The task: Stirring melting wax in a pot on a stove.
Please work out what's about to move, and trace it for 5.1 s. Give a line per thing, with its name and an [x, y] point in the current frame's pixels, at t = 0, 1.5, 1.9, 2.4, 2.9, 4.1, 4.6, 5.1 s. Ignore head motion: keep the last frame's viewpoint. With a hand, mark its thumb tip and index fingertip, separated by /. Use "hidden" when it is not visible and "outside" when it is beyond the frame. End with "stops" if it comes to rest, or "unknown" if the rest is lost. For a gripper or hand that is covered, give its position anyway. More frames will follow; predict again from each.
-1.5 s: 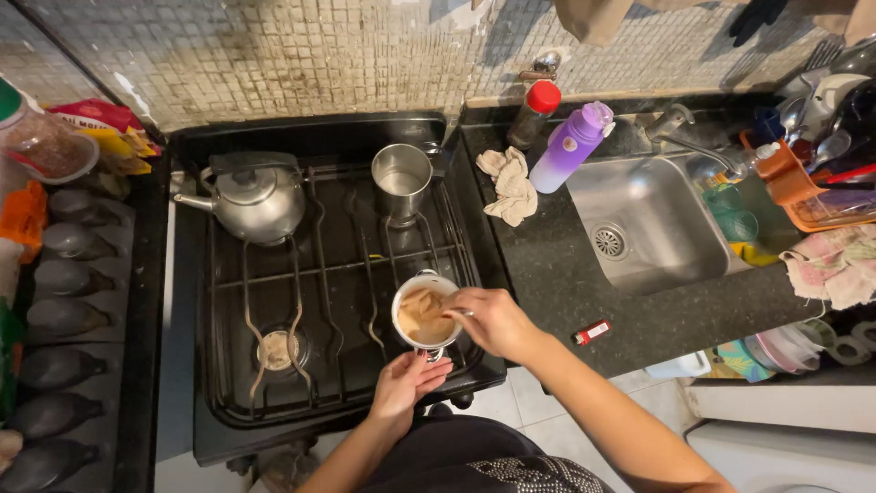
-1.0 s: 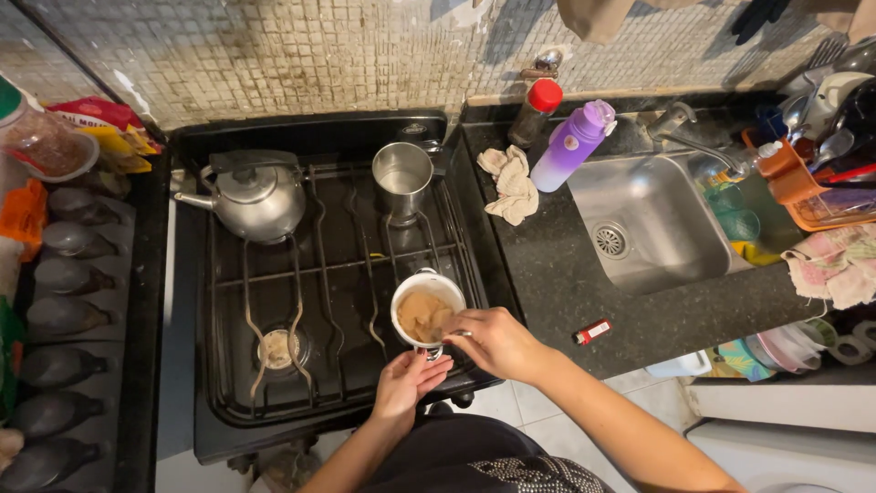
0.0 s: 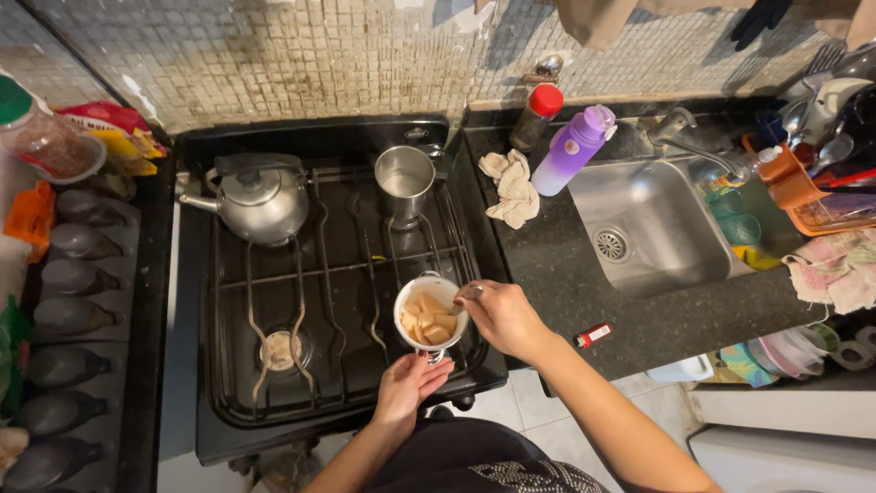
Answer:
metal stirring utensil: [465, 297] [467, 341] [473, 313] [481, 327] [477, 321] [468, 325] [468, 334] [471, 317]
right hand: [467, 301]/[461, 299] [462, 347]/[458, 343] [468, 311]/[464, 306] [477, 328]/[472, 327] [474, 322]/[472, 315] [466, 323]/[464, 318] [469, 336]/[465, 335] [470, 320]/[468, 313]

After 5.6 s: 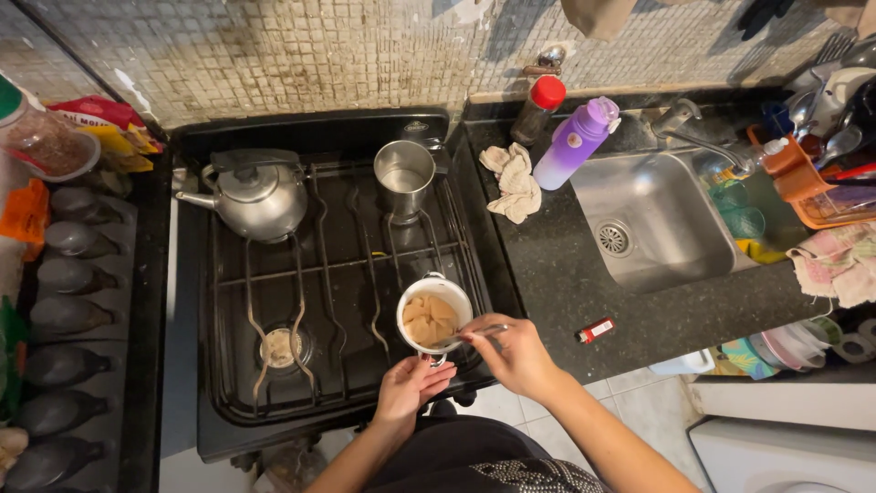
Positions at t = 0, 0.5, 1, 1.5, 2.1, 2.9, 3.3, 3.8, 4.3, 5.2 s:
small white two-handled pot: [434, 315] [433, 315] [433, 315] [435, 316] [434, 315] [433, 314] [433, 314] [439, 315] [424, 272] [435, 319]
metal stirring utensil: [474, 333] [473, 310] [482, 326] [472, 335] [469, 322] [444, 292] [458, 323] [480, 331] [506, 278] [482, 329]
left hand: [426, 353]/[435, 362] [425, 354]/[433, 363] [424, 354]/[433, 364] [425, 354]/[436, 363] [425, 354]/[433, 363] [424, 352]/[435, 363] [423, 353]/[433, 361] [424, 352]/[437, 361] [408, 305]/[421, 317] [423, 357]/[434, 365]
right hand: [472, 336]/[468, 335] [472, 312]/[468, 306] [485, 327]/[481, 325] [471, 339]/[468, 338] [465, 325]/[465, 319] [444, 301]/[447, 298] [467, 332]/[456, 323] [473, 336]/[472, 333] [509, 281]/[503, 277] [473, 326]/[467, 313]

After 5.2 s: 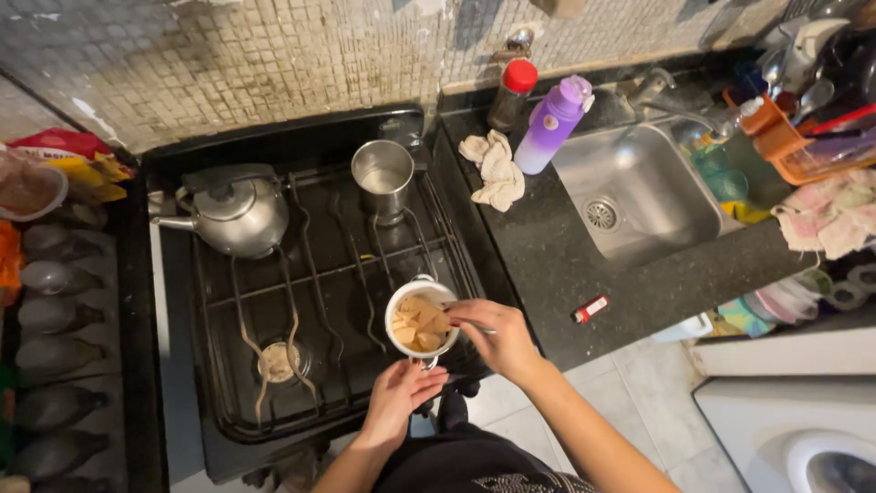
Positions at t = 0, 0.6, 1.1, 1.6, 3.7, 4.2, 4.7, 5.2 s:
small white two-handled pot: [423, 319] [426, 316] [372, 311] [475, 301] hidden [366, 374] [381, 366] [385, 364]
metal stirring utensil: [468, 326] [459, 338] [420, 334] [539, 302] [323, 386] [384, 391] [390, 370] [405, 396]
left hand: [415, 359]/[427, 365] [405, 357]/[421, 364] [355, 348]/[370, 351] [445, 340]/[451, 338] unknown
right hand: [459, 324]/[452, 312] [456, 345]/[452, 336] [426, 340]/[420, 325] [533, 308]/[530, 296] [315, 415]/[298, 405] [374, 397]/[367, 389] [381, 375]/[377, 370] [395, 401]/[392, 395]

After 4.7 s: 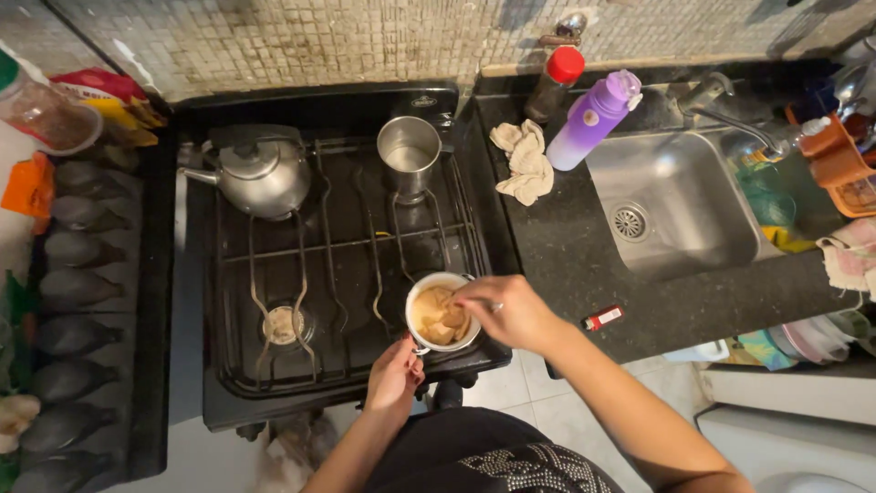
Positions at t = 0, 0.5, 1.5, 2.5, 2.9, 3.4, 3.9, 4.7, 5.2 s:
small white two-handled pot: [443, 311] [448, 309] [447, 306] [447, 308] [448, 309] [452, 313] [451, 306] [444, 300] [437, 294]
metal stirring utensil: [471, 304] [484, 330] [491, 328] [490, 324] [495, 321] [512, 279] [502, 264] [495, 279] [452, 320]
right hand: [462, 307]/[458, 302] [475, 333]/[471, 327] [479, 329]/[477, 324] [477, 323]/[474, 315] [484, 324]/[477, 313] [525, 280]/[516, 274] [512, 262]/[501, 259] [479, 282]/[475, 279] [443, 323]/[440, 318]

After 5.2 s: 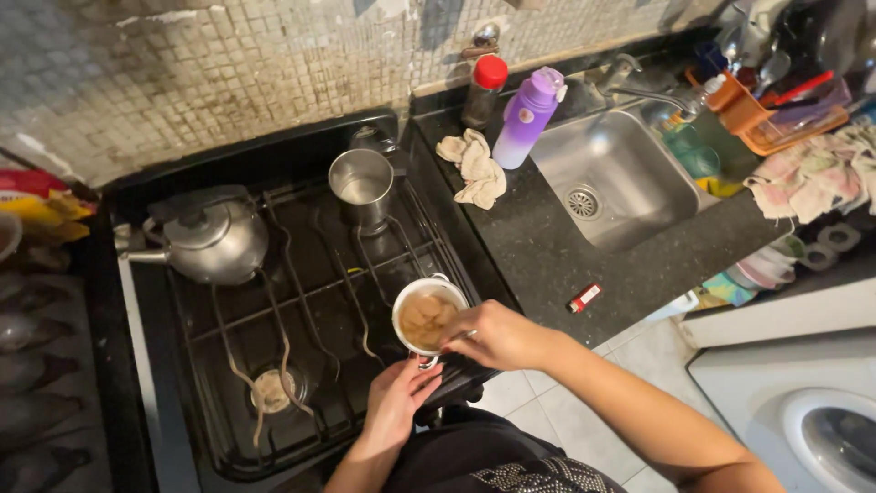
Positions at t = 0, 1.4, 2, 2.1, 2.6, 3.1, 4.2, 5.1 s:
metal stirring utensil: [457, 338] [471, 328] [459, 329] [466, 326] [442, 317] [434, 321] [445, 355] [438, 320]
right hand: [449, 344]/[445, 339] [462, 334]/[457, 328] [446, 331]/[442, 323] [452, 332]/[448, 325] [433, 323]/[429, 316] [432, 332]/[423, 319] [444, 359]/[434, 344] [428, 327]/[422, 319]

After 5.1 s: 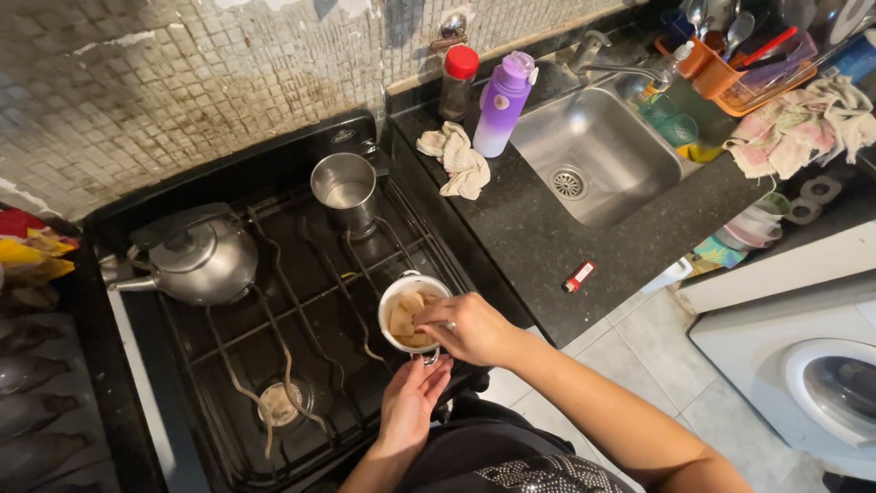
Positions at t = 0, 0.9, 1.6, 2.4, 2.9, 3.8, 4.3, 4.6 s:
metal stirring utensil: [437, 325] [430, 321] [438, 334] [443, 330] [429, 311] [434, 304] [444, 326] [429, 327]
right hand: [427, 333]/[420, 325] [424, 332]/[416, 323] [430, 341]/[422, 336] [436, 342]/[429, 335] [426, 316]/[417, 309] [428, 312]/[422, 305] [440, 338]/[435, 331] [425, 338]/[419, 330]

